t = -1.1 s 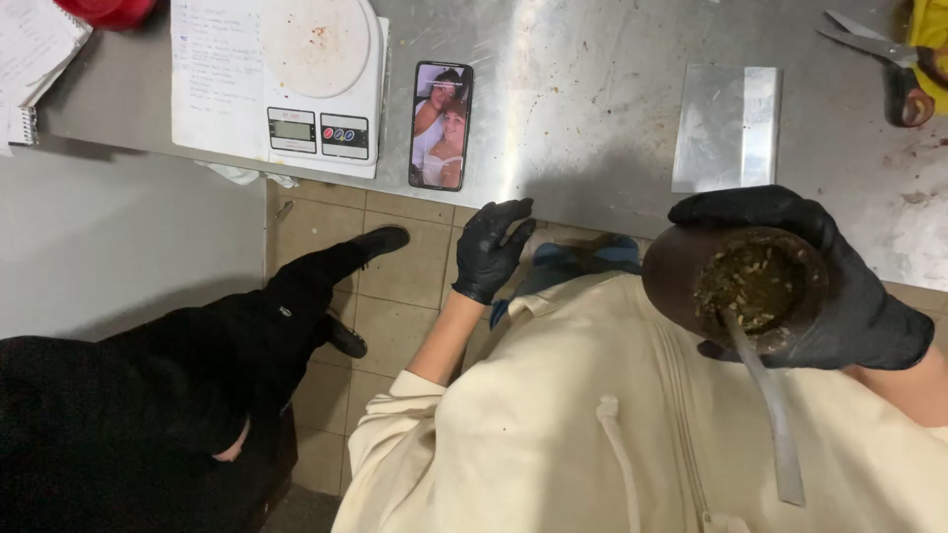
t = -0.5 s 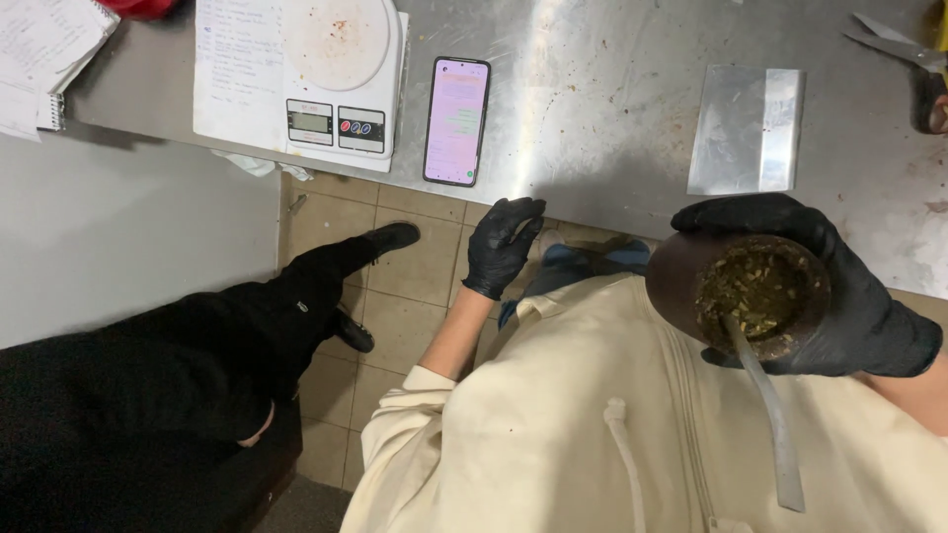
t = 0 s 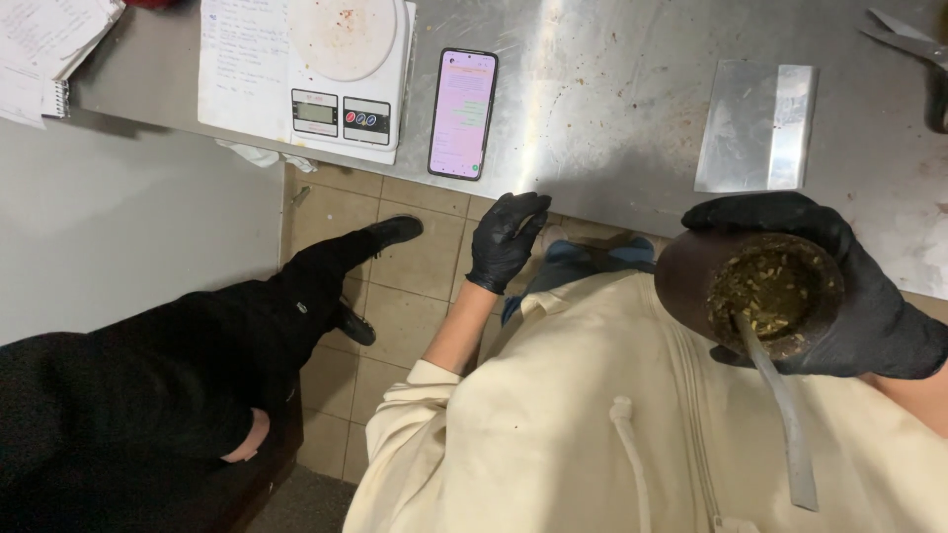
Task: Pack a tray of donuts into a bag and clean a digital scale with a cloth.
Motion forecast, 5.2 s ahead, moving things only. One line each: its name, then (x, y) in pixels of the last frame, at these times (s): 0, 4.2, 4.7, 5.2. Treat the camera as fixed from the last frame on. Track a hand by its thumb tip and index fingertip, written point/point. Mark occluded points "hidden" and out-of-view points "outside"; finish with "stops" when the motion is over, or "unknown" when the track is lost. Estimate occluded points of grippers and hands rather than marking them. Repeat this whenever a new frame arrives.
left hand: (543, 215)/(546, 199) (518, 202)/(505, 176) (517, 204)/(505, 177) (522, 221)/(523, 210)

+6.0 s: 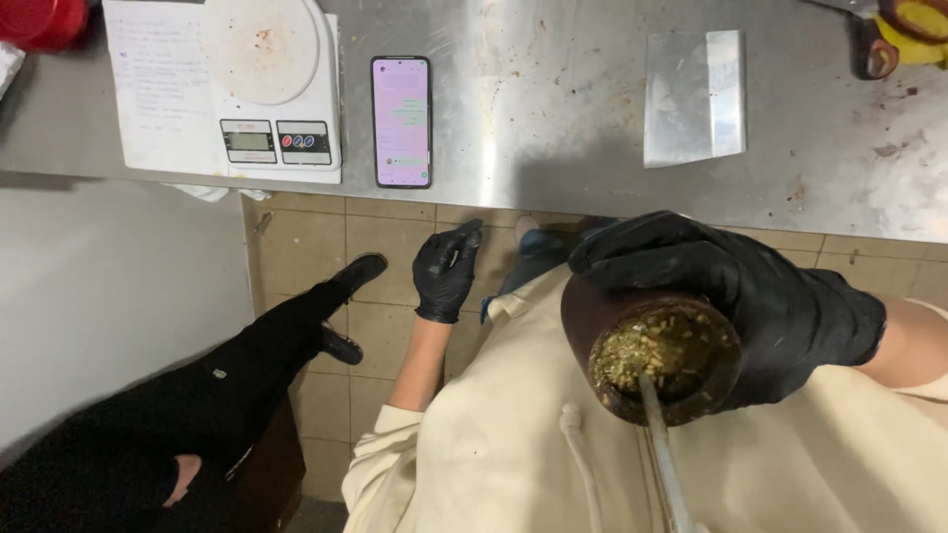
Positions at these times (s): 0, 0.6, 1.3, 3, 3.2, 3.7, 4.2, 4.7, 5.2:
brown mate cup with metal straw: (653, 345) (691, 414) (715, 391) hidden hidden hidden hidden hidden hidden
left hand: (476, 234)/(475, 224) (481, 270)/(479, 260) (719, 409)/(622, 368) unknown
right hand: (745, 396)/(688, 252) (756, 464)/(664, 340) (745, 471)/(704, 379) (858, 425)/(874, 357) outside outside outside outside outside

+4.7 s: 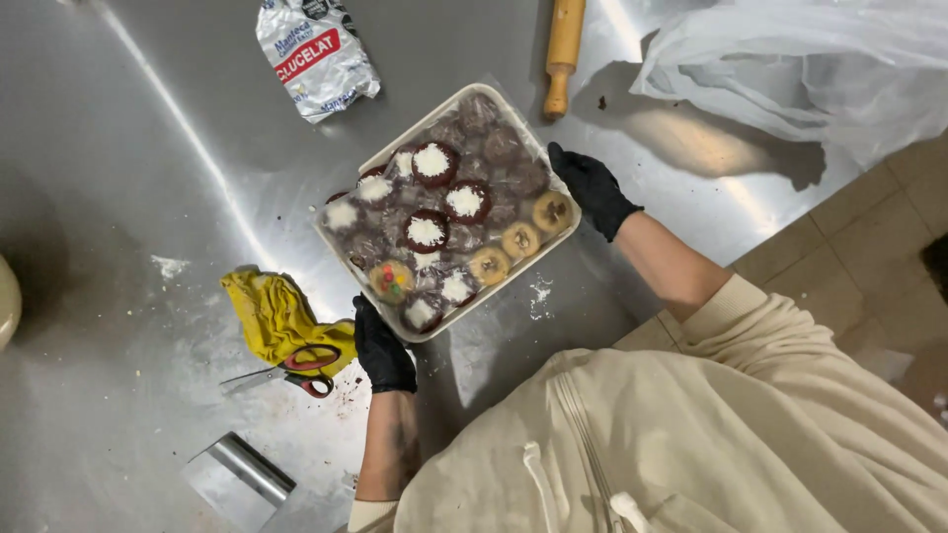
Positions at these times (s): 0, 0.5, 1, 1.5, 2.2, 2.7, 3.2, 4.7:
plastic-wrapped tray of donuts: (449, 212) (471, 226) (482, 249) (543, 259) (727, 256) (732, 226) (701, 219) (661, 152)
white plastic bag: (800, 67) (800, 67) (800, 67) (800, 67) (800, 67) (802, 47) (740, 84) (669, 151)
left hand: (364, 310)/(361, 294) (367, 322)/(362, 306) (364, 320)/(382, 300) (413, 274)/(438, 265) (699, 82)/(661, 25) (662, 114)/(642, 105) (630, 204)/(620, 188) (678, 357)/(679, 332)
right hand: (551, 151)/(546, 160) (586, 164)/(571, 174) (566, 181)/(566, 192) (677, 240)/(636, 243) (838, 328)/(815, 309) (853, 300)/(831, 280) (813, 283)/(796, 267) (725, 238)/(710, 216)

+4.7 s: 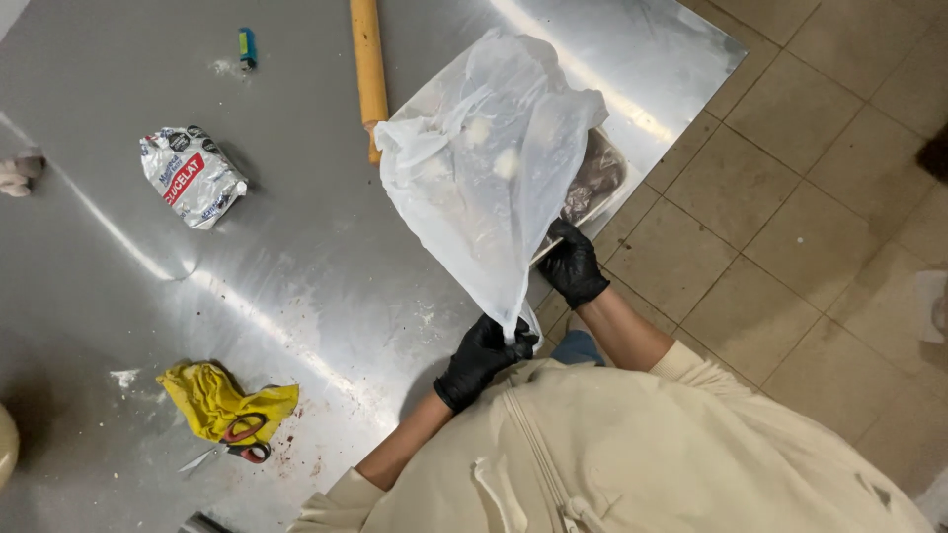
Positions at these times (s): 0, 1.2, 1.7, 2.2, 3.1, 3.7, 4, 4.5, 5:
white plastic bag: (489, 163) (486, 166) (497, 170) (507, 168) (502, 163) (505, 161) (509, 172) (517, 169) (521, 166)
left hand: (523, 347)/(522, 324) (564, 325)/(546, 295) (611, 284)/(599, 264) (620, 273)/(586, 278) (616, 251)/(587, 213) (609, 251)/(563, 216) (615, 291)/(613, 256) (641, 269)/(615, 215) (647, 250)/(618, 204)
right hand: (558, 224)/(543, 208) (591, 141)/(607, 103) (635, 151)/(629, 136) (651, 146)/(644, 131) (621, 140)/(619, 115) (626, 171)/(637, 145) (656, 165)/(665, 166) (642, 179)/(656, 150) (677, 223)/(685, 217)

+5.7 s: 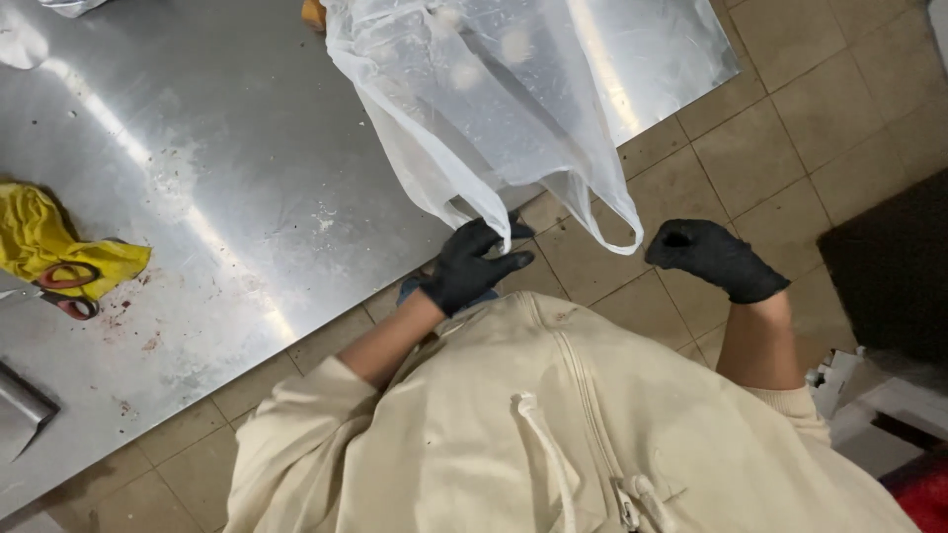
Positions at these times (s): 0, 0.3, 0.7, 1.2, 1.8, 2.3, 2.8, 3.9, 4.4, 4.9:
plastic-wrapped tray of donuts: (474, 80) (470, 83) (460, 85) (466, 71) (465, 93) (468, 98) (467, 97) (471, 127) (466, 139) (461, 146)
white plastic bag: (481, 101) (473, 113) (454, 116) (451, 115) (472, 126) (467, 118) (468, 115) (474, 146) (468, 156) (461, 157)
left hand: (526, 261)/(526, 229) (441, 288)/(443, 270) (432, 303)/(449, 301) (443, 317)/(458, 313) (396, 284)/(381, 258) (456, 188)/(425, 176) (473, 205)/(460, 195) (463, 252)/(460, 249) (471, 271)/(468, 269) (502, 258)/(497, 257)
right hand: (655, 260)/(651, 255) (538, 266)/(509, 250) (470, 181)/(458, 181) (467, 153)/(449, 150) (566, 253)/(553, 259) (528, 160)/(548, 152) (548, 180)/(555, 160) (580, 190)/(562, 190) (529, 215)/(527, 213) (523, 236)/(530, 229)

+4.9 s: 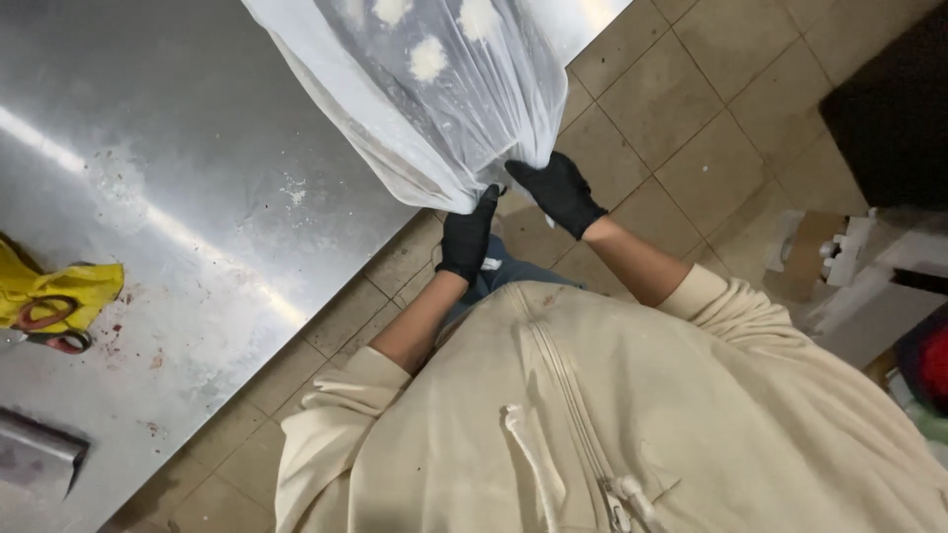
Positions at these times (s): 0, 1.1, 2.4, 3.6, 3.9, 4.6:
plastic-wrapped tray of donuts: (422, 77) (442, 94) (424, 96) stops
white plastic bag: (425, 89) (452, 111) (433, 125) (437, 126) (440, 142) (450, 136)
left hand: (495, 196)/(490, 197) (495, 185)/(489, 200) (484, 250)/(471, 206) (508, 187)/(506, 157) (517, 168)/(494, 173) (521, 194)/(458, 216)
right hand: (513, 167)/(518, 158) (514, 182)/(512, 177) (497, 196)/(488, 196) (484, 175)/(485, 168) (505, 178)/(488, 169) (512, 187)/(493, 196)

